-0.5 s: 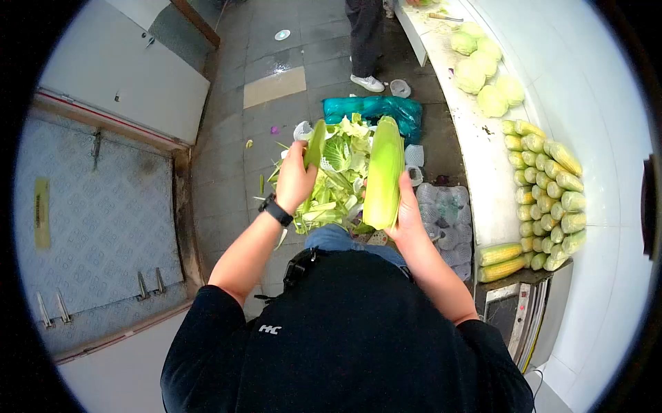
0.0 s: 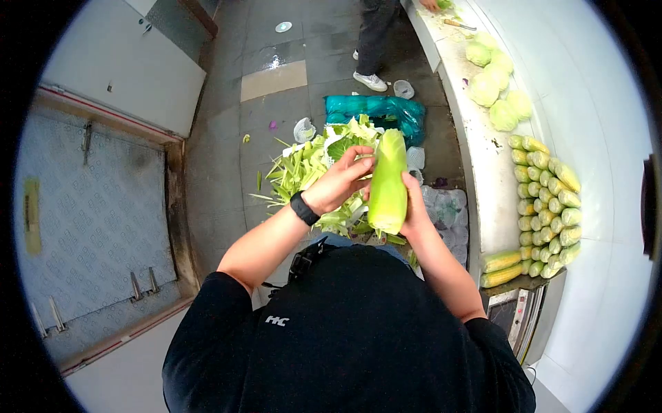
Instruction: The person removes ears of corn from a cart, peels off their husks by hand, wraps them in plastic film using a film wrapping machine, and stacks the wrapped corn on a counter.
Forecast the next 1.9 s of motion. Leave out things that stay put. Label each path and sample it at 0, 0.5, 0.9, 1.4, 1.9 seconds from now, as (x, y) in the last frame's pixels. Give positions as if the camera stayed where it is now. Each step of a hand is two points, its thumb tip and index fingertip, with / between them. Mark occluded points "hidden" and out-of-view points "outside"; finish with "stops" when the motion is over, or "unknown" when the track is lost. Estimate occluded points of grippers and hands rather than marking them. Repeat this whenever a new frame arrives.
ear of corn in green husk: (389, 182) (359, 185) (353, 184) (379, 182) (356, 204)
left hand: (369, 161)/(374, 150) (344, 167)/(348, 153) (336, 157)/(336, 148) (313, 152)/(314, 136) (345, 163)/(345, 153)
right hand: (406, 164)/(374, 168) (370, 170)/(354, 168) (368, 172)/(354, 167) (394, 170)/(375, 166) (361, 192)/(364, 179)

